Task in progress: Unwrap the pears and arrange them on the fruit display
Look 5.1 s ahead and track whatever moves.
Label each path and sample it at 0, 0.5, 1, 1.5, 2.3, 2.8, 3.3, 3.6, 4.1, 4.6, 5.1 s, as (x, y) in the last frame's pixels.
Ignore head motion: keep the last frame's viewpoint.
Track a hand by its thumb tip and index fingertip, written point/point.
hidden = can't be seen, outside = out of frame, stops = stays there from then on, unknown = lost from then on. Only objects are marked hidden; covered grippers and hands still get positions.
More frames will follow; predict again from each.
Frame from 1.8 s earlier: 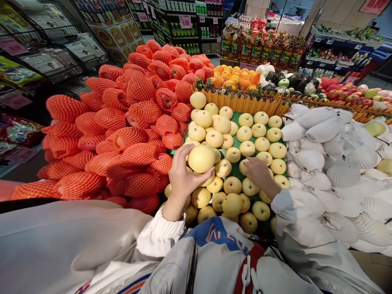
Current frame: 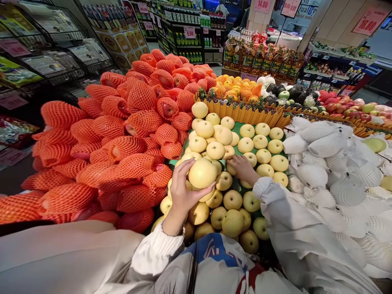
large yellow pear: (202, 173) (208, 157) (201, 159) (202, 161) (203, 161) (203, 161) (200, 163) (199, 164) (193, 160) stops
yellow pear: (232, 167) (228, 153) (229, 152) (234, 151) (229, 151) (229, 154) (231, 150) (243, 141) (246, 143) stops
yellow pear: (233, 223) (233, 223) (233, 223) (233, 223) (233, 223) (233, 223) (233, 223) (233, 223) (237, 169) (230, 169) (230, 169)
left hand: (214, 180)/(196, 163) (220, 166)/(203, 146) (214, 166)/(196, 147) (214, 166)/(195, 148) (214, 165)/(196, 148) (213, 164)/(197, 147) (211, 163)/(194, 146) (206, 163)/(192, 145) (232, 181)/(235, 164) (237, 132)/(237, 126) (205, 65)/(193, 49)
right hand: (237, 175)/(228, 163) (230, 162)/(231, 151) (229, 159)/(231, 148) (231, 159)/(233, 143) (225, 157)/(231, 149) (225, 162)/(228, 150) (228, 159)/(230, 147) (241, 142)/(246, 134) (243, 151)/(249, 137) stops

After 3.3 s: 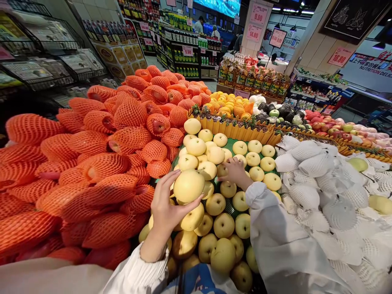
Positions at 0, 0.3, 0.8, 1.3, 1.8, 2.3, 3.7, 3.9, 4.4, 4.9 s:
large yellow pear: (189, 186) (188, 187) (182, 182) (182, 182) (182, 182) hidden hidden hidden hidden hidden
yellow pear: (223, 171) (236, 161) stops
yellow pear: (223, 256) (223, 256) (229, 189) (222, 190) stops
yellow pear: (220, 140) (220, 140) (220, 140) (220, 140) (220, 140) (224, 139) (228, 141) stops
left hand: (201, 190)/(182, 173) (195, 189)/(180, 171) (224, 205)/(227, 185) (229, 154)/(229, 147) (198, 88)/(187, 73) (228, 146)/(225, 135) (209, 143)/(217, 139) (212, 135)/(209, 130) (217, 140)/(212, 127) (219, 143)/(216, 130)
right hand: (220, 179)/(222, 165) (233, 160)/(239, 152) (236, 168)/(242, 154) (234, 167)/(241, 154) stops

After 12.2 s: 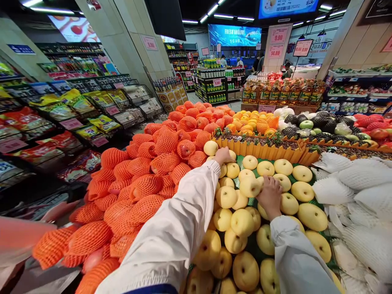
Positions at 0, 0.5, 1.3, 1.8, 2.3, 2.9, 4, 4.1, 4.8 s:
yellow pear: (251, 186) (250, 186) (250, 186) (251, 186) (251, 186) (251, 186) (250, 187) (251, 186) (268, 195)
left hand: (235, 162)/(226, 152) (222, 180)/(222, 164) (223, 176)/(220, 162) (231, 157)/(223, 153) (239, 165)/(234, 151) (218, 155)/(215, 139) (223, 179)/(214, 165) (222, 179)/(213, 166) outside
right hand: (260, 190)/(264, 177) (260, 189)/(264, 177) (260, 189)/(264, 177) (259, 189)/(263, 177) (259, 189)/(264, 177) (259, 189)/(263, 177) (259, 188)/(263, 177) (259, 189)/(263, 177) (258, 213)/(274, 185)

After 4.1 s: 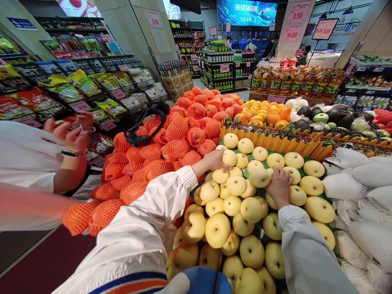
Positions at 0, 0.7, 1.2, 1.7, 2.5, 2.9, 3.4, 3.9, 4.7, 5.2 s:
yellow pear: (260, 176) (282, 182) (302, 269) outside outside outside outside outside outside outside
yellow pear: (252, 209) (252, 209) (253, 267) (265, 237) (264, 233) stops
left hand: (232, 168)/(224, 155) outside/(237, 282) outside/(260, 266) (265, 267)/(270, 236) outside outside outside (247, 270)/(256, 244) (273, 213)/(277, 200) (262, 266)/(278, 238)
right hand: (268, 179)/(273, 169) (272, 201)/(289, 176) unknown

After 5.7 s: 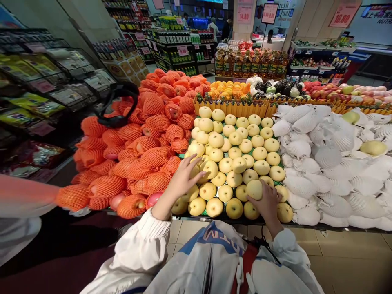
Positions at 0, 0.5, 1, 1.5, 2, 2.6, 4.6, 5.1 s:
yellow pear: (197, 206) (197, 206) (197, 204) (191, 190) (217, 188) (209, 169) stops
yellow pear: (234, 208) (234, 208) (234, 208) (234, 208) (234, 208) (220, 186) (265, 208) (265, 164)
yellow pear: (214, 207) (214, 207) (214, 207) (214, 207) (214, 207) (185, 195) (239, 108) (237, 101)
left hand: (205, 171)/(204, 158) (202, 190)/(201, 177) (202, 205)/(203, 193) (197, 195)/(184, 184) (220, 198)/(218, 180) (189, 200)/(186, 184) (243, 116)/(240, 104) (264, 168)/(267, 153)
right hand: (249, 191)/(259, 180) (234, 214)/(234, 203) (233, 216)/(233, 201) (227, 216)/(232, 200) (223, 209)/(225, 193) (205, 192)/(219, 177) (254, 197)/(273, 188) (252, 158)/(276, 149)

